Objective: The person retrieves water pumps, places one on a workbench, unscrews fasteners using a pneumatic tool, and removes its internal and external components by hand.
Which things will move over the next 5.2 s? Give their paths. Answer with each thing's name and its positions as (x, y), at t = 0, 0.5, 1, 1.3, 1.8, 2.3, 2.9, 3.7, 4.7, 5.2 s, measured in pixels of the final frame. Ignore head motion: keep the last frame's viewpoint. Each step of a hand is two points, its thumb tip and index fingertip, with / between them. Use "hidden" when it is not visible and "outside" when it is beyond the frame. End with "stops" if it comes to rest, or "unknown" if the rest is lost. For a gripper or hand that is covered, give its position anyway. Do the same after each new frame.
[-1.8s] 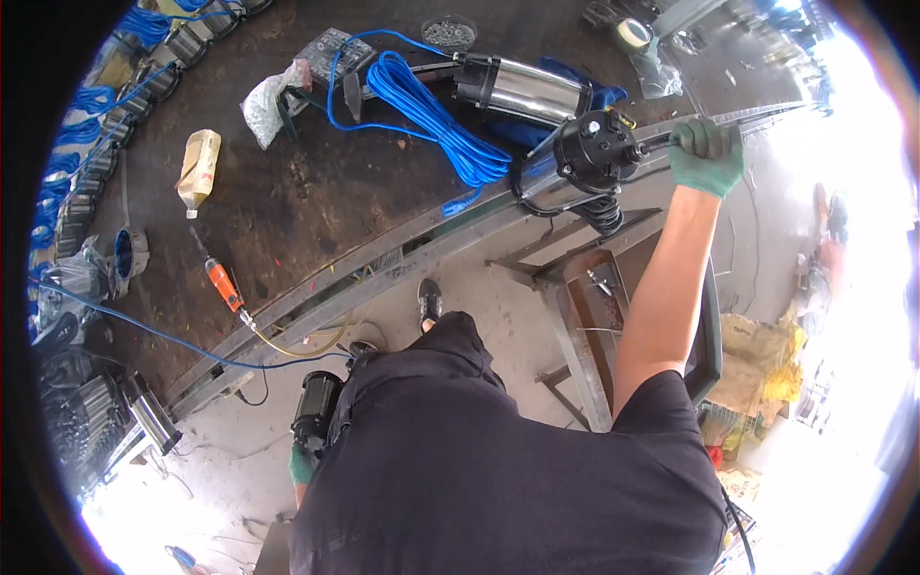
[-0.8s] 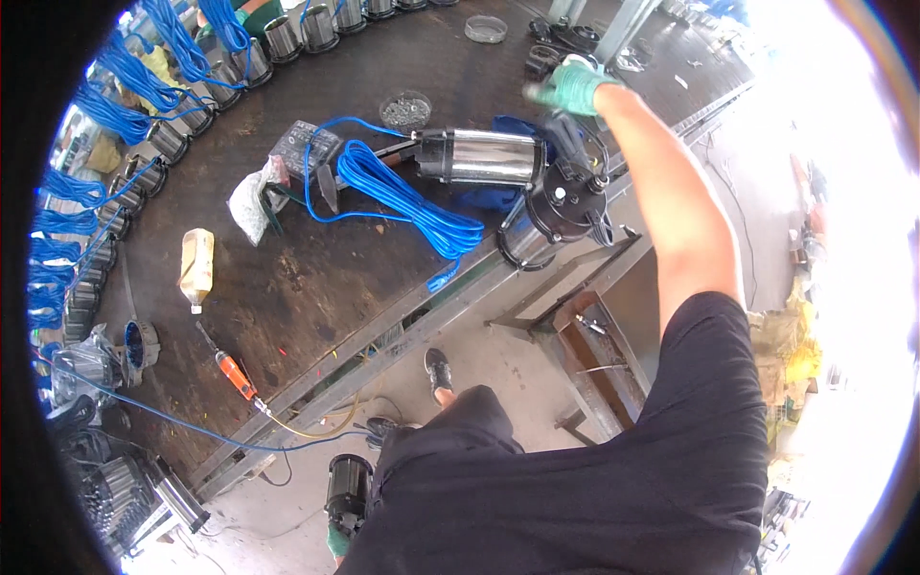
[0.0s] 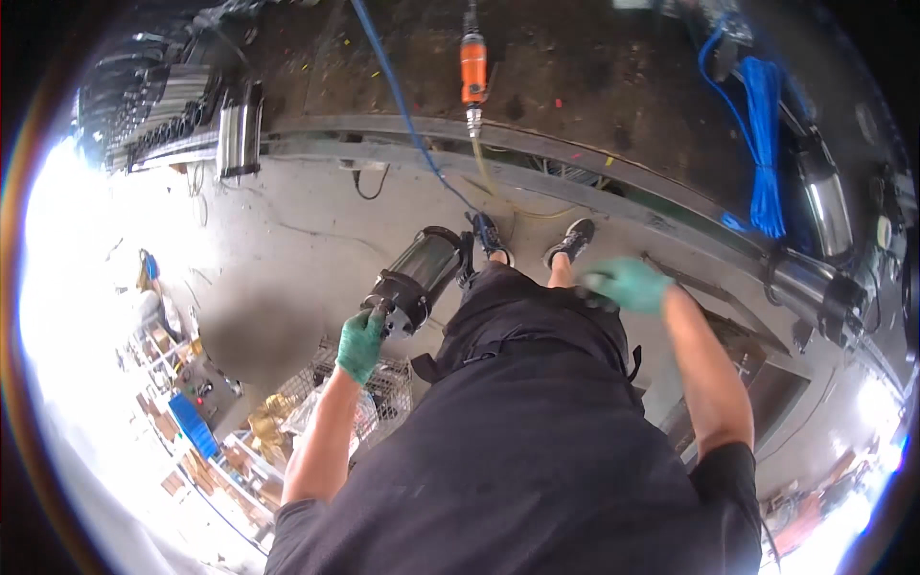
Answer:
steel water pump with black cap: (421, 277) (380, 310) (557, 211) (597, 188) (600, 176) (608, 175) stops
coiled black power cable: (483, 234) (435, 238) hidden hidden hidden hidden (400, 218) (405, 269) (571, 131) (489, 69)
orange pneumatic screwdriver: (473, 68) (473, 68) (473, 68) (473, 68) (473, 68) (473, 68) (473, 68) (473, 68) (473, 66) (377, 73)
left hand: (380, 307)/(387, 324) (324, 356)/(333, 368) (434, 235)/(434, 246) (494, 160)/(498, 176) (499, 151)/(504, 168) (486, 156)/(497, 164) (493, 280)/(505, 236) (390, 266)/(385, 251) (489, 114)/(493, 80) (366, 117)/(383, 88)
right hand: (587, 283)/(580, 287) (442, 255)/(448, 256) (654, 225)/(646, 225) (682, 217)/(680, 225) (657, 234)/(675, 219) (495, 221)/(502, 213) (498, 175)/(467, 209) (471, 240)/(482, 227) (574, 103)/(559, 107) (481, 58)/(503, 43)

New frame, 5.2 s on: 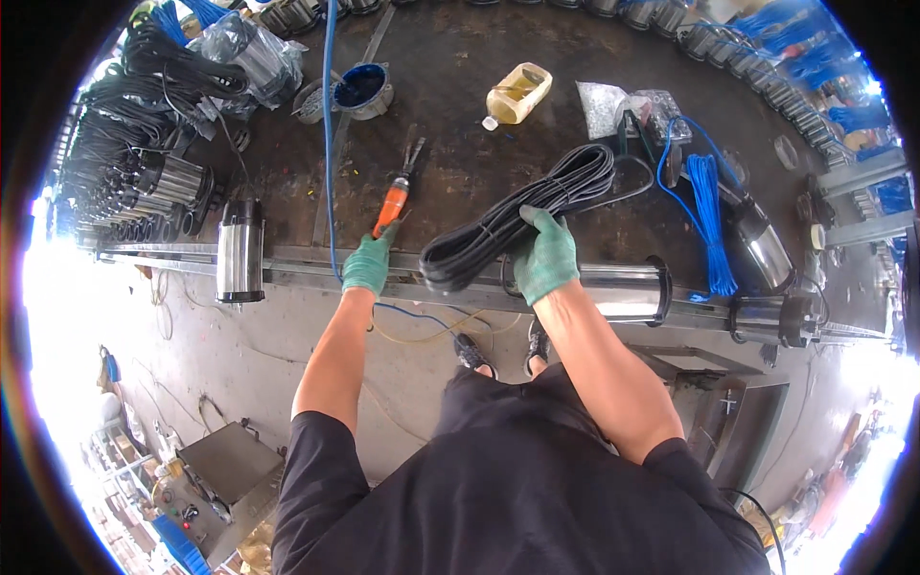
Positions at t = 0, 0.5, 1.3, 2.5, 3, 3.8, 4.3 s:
steel water pump with black cap: (601, 290) (601, 290) (594, 296) (580, 289) (582, 287) (577, 287) (621, 301)
coiled black power cable: (517, 216) (483, 189) stops
orange pneumatic screwdriver: (391, 207) (366, 206) stops
left hand: (377, 251)/(393, 222) (346, 250)/(367, 225) (524, 295)/(521, 287) (498, 263)/(511, 266) (506, 252)/(509, 253) (546, 228)/(538, 234) (658, 262)/(648, 261)
right hand: (521, 211)/(534, 195) (498, 221)/(516, 205) (662, 277)/(657, 272) (641, 251)/(631, 277) (655, 277)/(655, 269) (636, 288)/(610, 293) (634, 321)/(636, 300)

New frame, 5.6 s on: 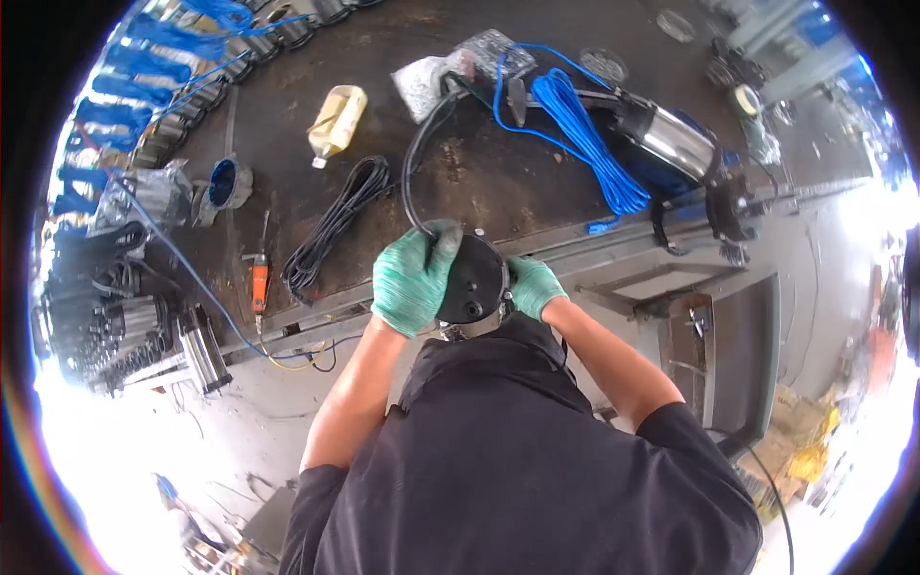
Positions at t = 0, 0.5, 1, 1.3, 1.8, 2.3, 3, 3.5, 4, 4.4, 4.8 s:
steel water pump with black cap: (466, 282) (486, 269) (448, 265) (462, 270) (452, 265) (508, 267) (457, 280) (447, 289) (443, 322) stops
orange pneumatic screwdriver: (259, 285) (259, 285) (259, 285) (259, 285) (259, 285) (259, 285) (274, 263) (284, 296) (358, 399) (363, 239) (344, 275)
left hand: (456, 231)/(450, 228) (458, 230)/(451, 228) (396, 228)/(407, 230) (415, 236)/(414, 235) (387, 235)/(395, 231) (478, 236)/(470, 228) (281, 277)/(265, 272) (286, 318)/(272, 294) (289, 356)/(309, 342) (296, 322)/(214, 234) (397, 262)/(351, 198)
right hand: (504, 276)/(503, 269) (517, 275)/(512, 264) (514, 266)/(508, 248) (517, 266)/(509, 247) (518, 259)/(509, 243) (537, 237)/(524, 229) (498, 246)/(503, 216) (489, 248)/(495, 222) (362, 371)/(333, 334) (348, 291)/(346, 237) (309, 257)/(317, 218)

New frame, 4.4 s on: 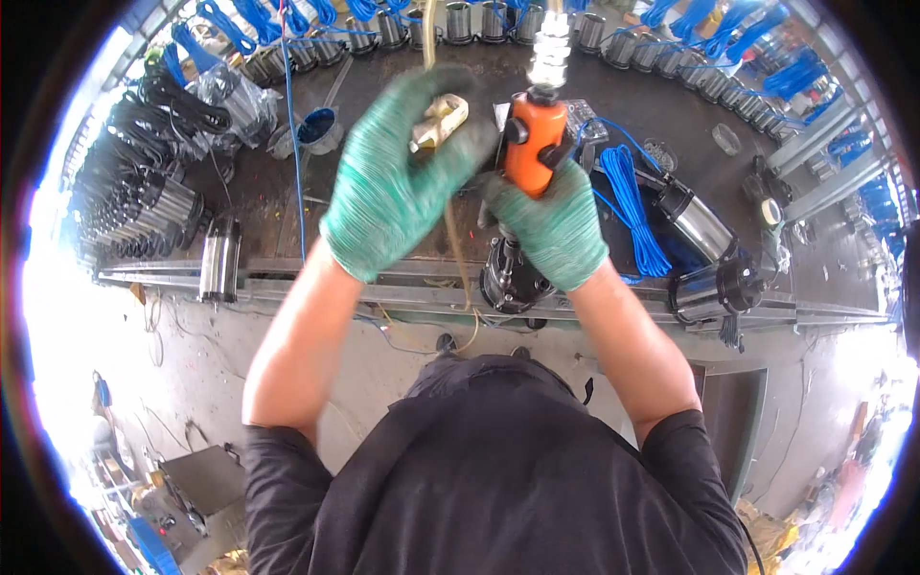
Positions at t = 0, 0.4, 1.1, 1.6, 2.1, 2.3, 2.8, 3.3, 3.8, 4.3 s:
orange pneumatic screwdriver: (533, 144) (531, 145) (527, 162) (531, 168) (512, 151) (519, 135) (543, 238) (544, 239) (629, 147) (585, 146)
left hand: (505, 142)/(486, 74) (544, 168)/(549, 114) (497, 235)/(505, 220) (506, 241)/(512, 227) (501, 237)/(508, 222) (509, 257)/(512, 240) (520, 302)/(534, 256) (512, 300)/(534, 258) (572, 235)/(575, 215) (541, 216)/(543, 188)
right hand: (485, 185)/(492, 156) (467, 153)/(477, 137) (492, 171)/(496, 151) (492, 182)/(495, 166) (484, 164)/(485, 144) (489, 164)/(488, 133) (504, 257)/(506, 232) (502, 260)/(502, 240) (564, 169)/(563, 135) (545, 162)/(547, 135)

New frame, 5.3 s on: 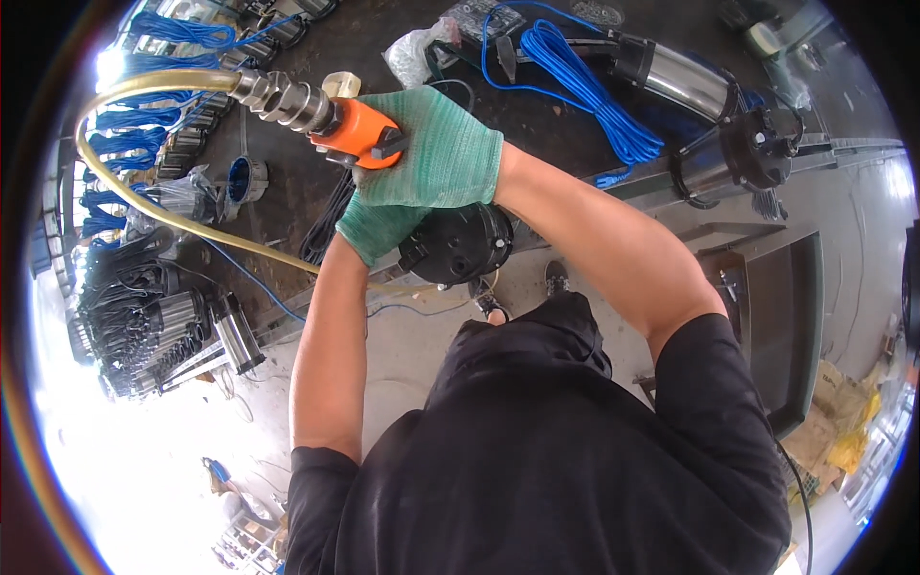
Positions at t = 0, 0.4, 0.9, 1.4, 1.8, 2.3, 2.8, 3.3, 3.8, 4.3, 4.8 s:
orange pneumatic screwdriver: (356, 134) (309, 100) (450, 179) (452, 220) (447, 212) (405, 104) (304, 237) (290, 245) (276, 231) (270, 225) (279, 217)
left hand: (440, 193)/(440, 158) (431, 201)/(435, 174) (499, 237)/(481, 164) (479, 241)/(477, 181) (468, 244)/(491, 187) (443, 249)/(420, 213) (296, 314)/(366, 257) (329, 331)/(322, 237) (324, 276)/(297, 229) (304, 248)/(299, 215) (331, 249)/(337, 230)
right hand: (361, 184)/(345, 148) (315, 199)/(305, 146) (429, 238)/(410, 194) (439, 274)/(401, 224) (431, 260)/(409, 217) (308, 182)/(309, 146) (269, 269)/(262, 233) (267, 270)/(263, 241) (255, 279)/(243, 244) (241, 275)/(256, 232) (258, 257)/(287, 229)

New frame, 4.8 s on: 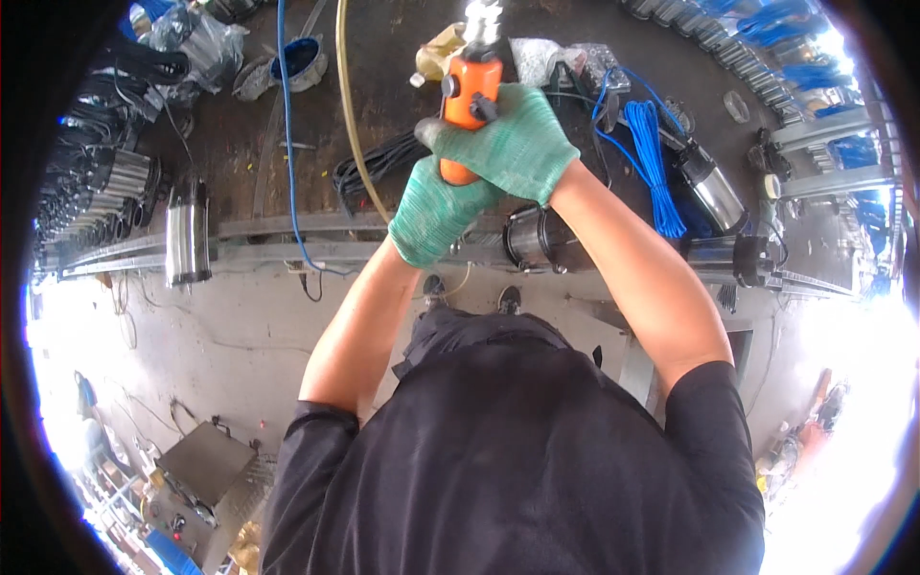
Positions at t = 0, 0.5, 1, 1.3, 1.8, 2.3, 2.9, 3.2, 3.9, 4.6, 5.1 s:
orange pneumatic screwdriver: (467, 115) (477, 158) stops
long steel bolt: hidden (624, 226) (605, 255) (599, 251) (634, 250) (703, 231) hidden hidden (658, 184) (566, 164) hidden
long steel bolt: hidden hidden (527, 206) (520, 204) (551, 199) (513, 262) (467, 337) (469, 339) (581, 286) (527, 149) hidden
long steel bolt: hidden (562, 270) (562, 270) (562, 270) (562, 270) (562, 270) (546, 274) (552, 276) (617, 278) (541, 156) hidden
long steel bolt: hidden hidden hidden hidden hidden (682, 212) (580, 191) (579, 190) (651, 183) (568, 159) hidden
left hand: (500, 182)/(495, 168) (462, 182)/(444, 169) (514, 213)/(532, 193) (513, 211)/(529, 196) (540, 193)/(548, 182) (621, 144)/(599, 122) (532, 281)/(520, 266) (532, 282)/(528, 273) (589, 264)/(584, 260) (529, 150)/(519, 132) (367, 97)/(357, 93)
right hand: (426, 136)/(457, 132) (660, 234)/(657, 213) (601, 271)/(601, 252) (601, 264)/(601, 250) (628, 256)/(635, 243) (703, 224)/(708, 207) (603, 202)/(573, 188) (600, 199)/(576, 189) (665, 171)/(656, 148) (554, 175)/(546, 141) (680, 230)/(680, 208)

